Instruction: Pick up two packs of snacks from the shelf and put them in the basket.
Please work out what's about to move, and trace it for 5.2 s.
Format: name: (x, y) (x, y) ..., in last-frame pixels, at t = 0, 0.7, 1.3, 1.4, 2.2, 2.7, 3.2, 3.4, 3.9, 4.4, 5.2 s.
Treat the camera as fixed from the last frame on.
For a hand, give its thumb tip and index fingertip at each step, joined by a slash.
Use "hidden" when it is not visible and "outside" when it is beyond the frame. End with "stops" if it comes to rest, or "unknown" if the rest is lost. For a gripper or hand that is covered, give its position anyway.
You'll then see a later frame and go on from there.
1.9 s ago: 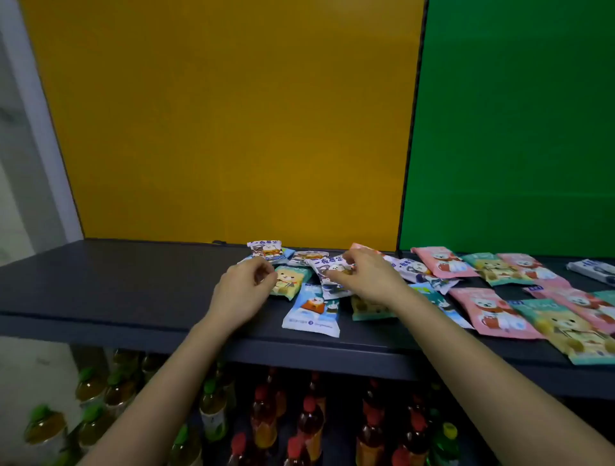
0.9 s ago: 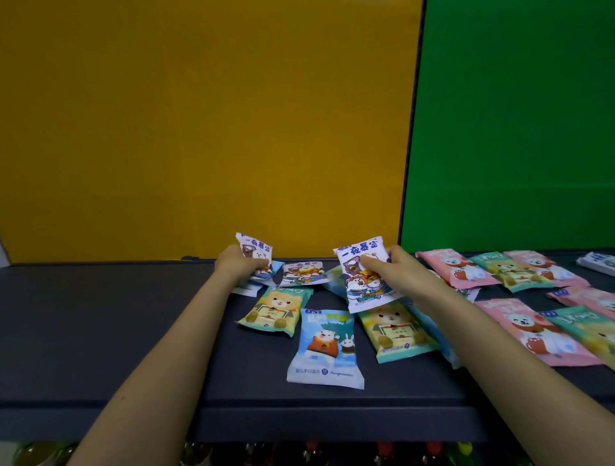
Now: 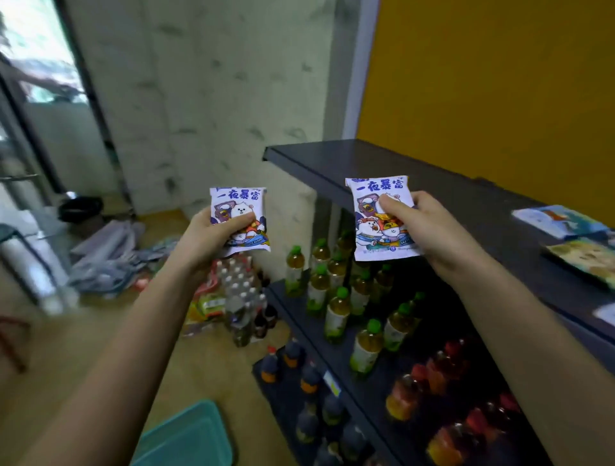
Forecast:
white and purple snack pack: (239, 220) (2, 357) (106, 454) (117, 463) outside outside stops
white and purple snack pack: (382, 218) (97, 327) (145, 427) (152, 438) (158, 463) stops
light blue snack pack: (607, 313) (607, 313) (607, 313) (607, 313) (607, 313) (607, 313) (607, 313) (607, 313) (607, 313) (607, 313) outside
left hand: (253, 218)/(254, 214) (0, 357)/(4, 348) (105, 455)/(107, 454) (116, 465)/(116, 465) outside (94, 409)/(95, 412) (88, 231)/(87, 234) (122, 211)/(121, 214) (286, 255)/(288, 254) (470, 297)/(463, 292) outside
right hand: (380, 191)/(386, 197) (95, 315)/(105, 315) (144, 423)/(147, 417) (151, 434)/(155, 430) (159, 459)/(164, 454) (168, 384)/(169, 380) (200, 231)/(206, 227) (255, 235)/(266, 226) outside outside outside

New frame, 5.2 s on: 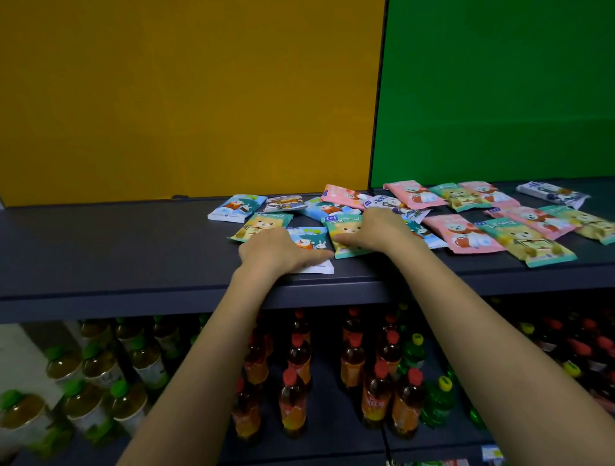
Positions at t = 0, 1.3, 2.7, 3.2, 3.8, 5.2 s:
light blue snack pack: (309, 250) hidden outside outside outside outside
green and yellow bear snack pack: (348, 235) outside outside outside outside outside
right hand: (333, 235)/(362, 232) outside outside outside outside (344, 332)/(340, 311)

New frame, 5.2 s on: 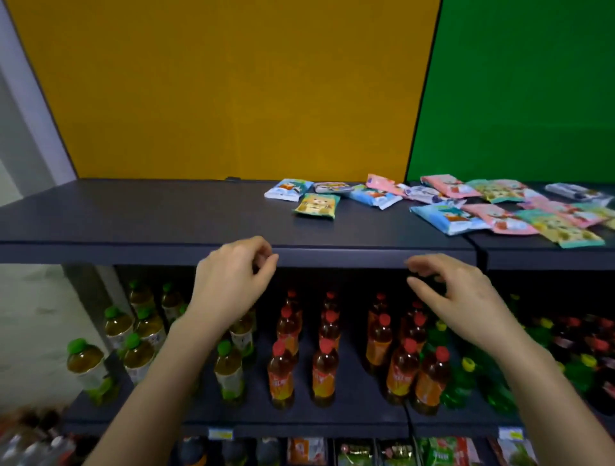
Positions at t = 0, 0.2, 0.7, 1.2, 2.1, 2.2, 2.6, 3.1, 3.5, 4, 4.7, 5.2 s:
light blue snack pack: (289, 189) (289, 189) (295, 187) (280, 178) outside outside hidden outside outside outside outside outside
white and purple snack pack: (332, 187) (332, 187) (326, 185) (328, 178) (141, 358) (71, 438) outside outside outside outside outside outside
left hand: (278, 251)/(272, 252) (278, 200)/(273, 202) (303, 186)/(277, 187) (286, 182)/(276, 181) outside outside unknown
right hand: (408, 281)/(403, 267) (372, 216)/(368, 208) (321, 171)/(341, 179) (319, 177)/(330, 179) (135, 356)/(133, 348) (62, 438)/(60, 424) outside outside outside outside outside outside

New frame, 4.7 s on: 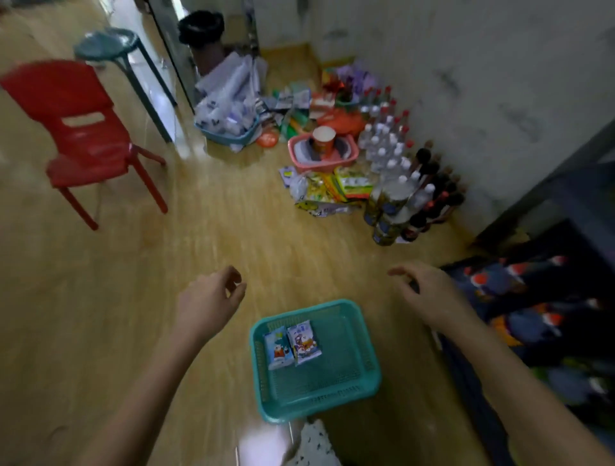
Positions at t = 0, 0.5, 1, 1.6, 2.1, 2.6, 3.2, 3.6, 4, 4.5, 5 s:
green and yellow bear snack pack: hidden hidden hidden hidden hidden hidden hidden hidden hidden (225, 352) (278, 346)
light blue snack pack: hidden hidden hidden hidden hidden hidden hidden hidden hidden (335, 322) (304, 340)

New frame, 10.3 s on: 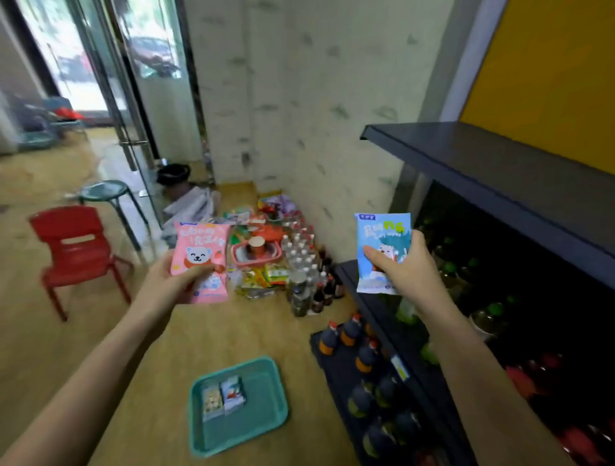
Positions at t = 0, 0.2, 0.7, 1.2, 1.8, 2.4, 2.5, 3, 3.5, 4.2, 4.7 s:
pink bear snack pack: (201, 261) (130, 286) (144, 343) (200, 393) (209, 397) (206, 391) (206, 391) (206, 391) hidden hidden hidden
light blue snack pack: (382, 253) (280, 270) (236, 323) (232, 381) (225, 387) (225, 384) (225, 384) (225, 384) hidden hidden hidden
left hand: (211, 268)/(209, 254) (138, 288)/(137, 280) (147, 344)/(142, 343) (201, 393)/(198, 396) (209, 395)/(201, 400) (186, 342)/(181, 344) (179, 317)/(174, 319) (181, 203)/(175, 205) (330, 240)/(323, 239) outside outside
right hand: (365, 247)/(390, 235) (271, 270)/(288, 258) (239, 326)/(246, 320) (232, 380)/(241, 369) (227, 385)/(231, 382) (243, 329)/(245, 323) (251, 304)/(252, 299) (321, 219)/(324, 216) (567, 420)/(580, 397) unknown

